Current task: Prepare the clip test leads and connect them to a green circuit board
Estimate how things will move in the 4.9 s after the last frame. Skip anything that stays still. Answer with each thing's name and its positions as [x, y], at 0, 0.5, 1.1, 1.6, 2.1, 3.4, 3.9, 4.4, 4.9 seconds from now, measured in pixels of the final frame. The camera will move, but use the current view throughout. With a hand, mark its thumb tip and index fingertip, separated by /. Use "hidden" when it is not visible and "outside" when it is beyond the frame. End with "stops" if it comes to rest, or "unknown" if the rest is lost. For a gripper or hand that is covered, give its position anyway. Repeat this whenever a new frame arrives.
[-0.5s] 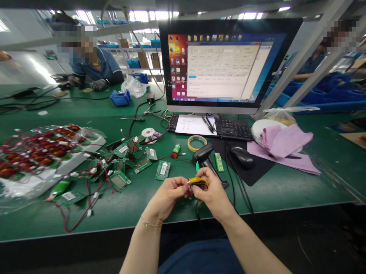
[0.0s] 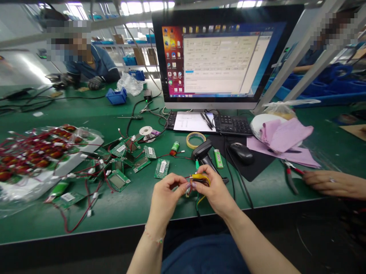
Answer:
bunch of alligator clip test leads: [196, 183] [197, 184] [197, 182] [198, 182] hidden [201, 205] [200, 204] [195, 187] [183, 178]
red and grey handled wire cutters: [292, 171] [292, 171] [292, 171] [292, 171] [292, 178] [215, 222] [214, 220] [199, 206] [209, 195]
left hand: [191, 184]/[188, 187] [189, 187]/[192, 185] [185, 188]/[189, 186] [193, 182]/[187, 182] unknown
right hand: [191, 184]/[198, 175] [191, 185]/[199, 179] [190, 185]/[201, 177] [200, 189]/[206, 178] [293, 192]/[295, 173] [220, 238]/[205, 211] [221, 238]/[211, 226] [199, 230]/[195, 217] [200, 217]/[199, 206]

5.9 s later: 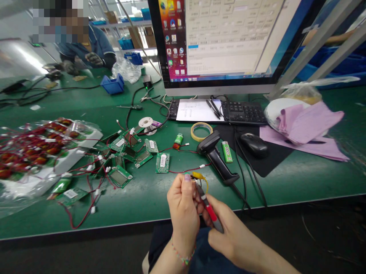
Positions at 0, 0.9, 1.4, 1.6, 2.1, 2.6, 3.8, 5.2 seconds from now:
bunch of alligator clip test leads: [197, 178] [188, 175] [194, 179] [193, 179] [185, 175] [189, 177] [201, 180] hidden
red and grey handled wire cutters: [209, 210] [215, 207] [206, 213] [206, 212] [212, 202] [277, 170] [280, 168] [280, 168]
left hand: [188, 174]/[191, 192] [174, 171]/[180, 189] [181, 174]/[187, 193] [184, 175]/[187, 194] [173, 170]/[177, 187] [173, 172]/[183, 185] [204, 189]/[209, 197] unknown
right hand: [211, 233]/[205, 220] [204, 237]/[204, 220] [207, 238]/[199, 221] [205, 235]/[202, 222] [199, 230]/[201, 217] [268, 171]/[279, 174] [214, 183]/[209, 188] unknown

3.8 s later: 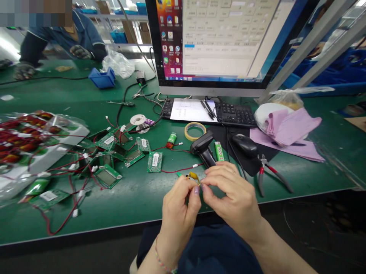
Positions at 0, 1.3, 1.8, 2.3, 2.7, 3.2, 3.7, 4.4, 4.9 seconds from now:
bunch of alligator clip test leads: [193, 179] hidden hidden [209, 202] [199, 213] [183, 185] [176, 193] [182, 200] [184, 202]

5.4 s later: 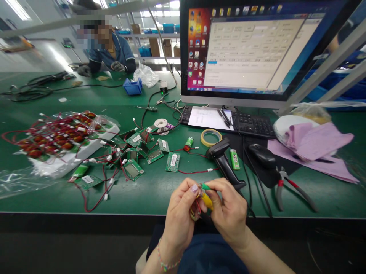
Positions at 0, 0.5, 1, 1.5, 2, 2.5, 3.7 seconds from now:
bunch of alligator clip test leads: [204, 199] [205, 198] [203, 190] stops
left hand: [197, 184]/[199, 194] [196, 183]/[198, 195] [196, 179]/[198, 188] [195, 182]/[180, 183] [204, 188]/[205, 192] [203, 186]/[202, 192] [208, 179]/[205, 183]
right hand: [210, 190]/[206, 188] [209, 192]/[204, 187] [210, 191]/[205, 184] [212, 182]/[206, 189] [207, 189]/[203, 188] [208, 179]/[207, 183] [274, 188]/[299, 179]

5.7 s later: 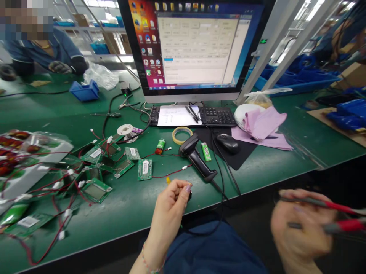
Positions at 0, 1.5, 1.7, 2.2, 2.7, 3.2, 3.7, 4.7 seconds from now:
bunch of alligator clip test leads: [186, 193] [192, 194] [191, 194] [186, 193] [171, 188] [174, 191] [180, 192] [178, 197]
red and grey handled wire cutters: [340, 217] [210, 201] [211, 202] [198, 208] [197, 198] [207, 198] [248, 165] [244, 169]
left hand: [189, 185]/[190, 190] [191, 192]/[192, 198] [191, 193]/[192, 199] [184, 186]/[186, 202] [160, 181]/[164, 196] [166, 181]/[175, 196] [180, 181]/[181, 181] [183, 196]/[187, 196]
right hand: [293, 205]/[299, 197] [222, 214]/[204, 197] [220, 212]/[206, 201] [201, 230]/[198, 221] [192, 226]/[191, 210] [209, 207]/[199, 191] [244, 169]/[244, 159] [193, 191]/[187, 192]

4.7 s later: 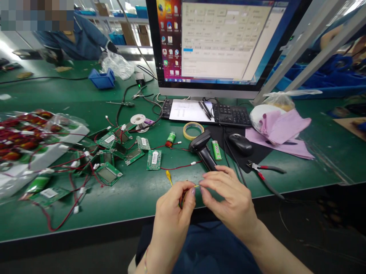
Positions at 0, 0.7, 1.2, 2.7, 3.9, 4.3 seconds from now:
bunch of alligator clip test leads: [189, 190] [190, 190] [192, 192] [164, 184] [162, 189] [162, 193]
left hand: [194, 190]/[198, 191] [193, 191]/[199, 195] [194, 192]/[198, 200] [151, 185]/[154, 187] [158, 189]/[158, 196] [146, 185]/[151, 204]
right hand: [205, 187]/[199, 187] [204, 188]/[200, 179] [201, 191]/[199, 191] [169, 185]/[165, 183] [159, 192]/[163, 192] [168, 184]/[164, 189]

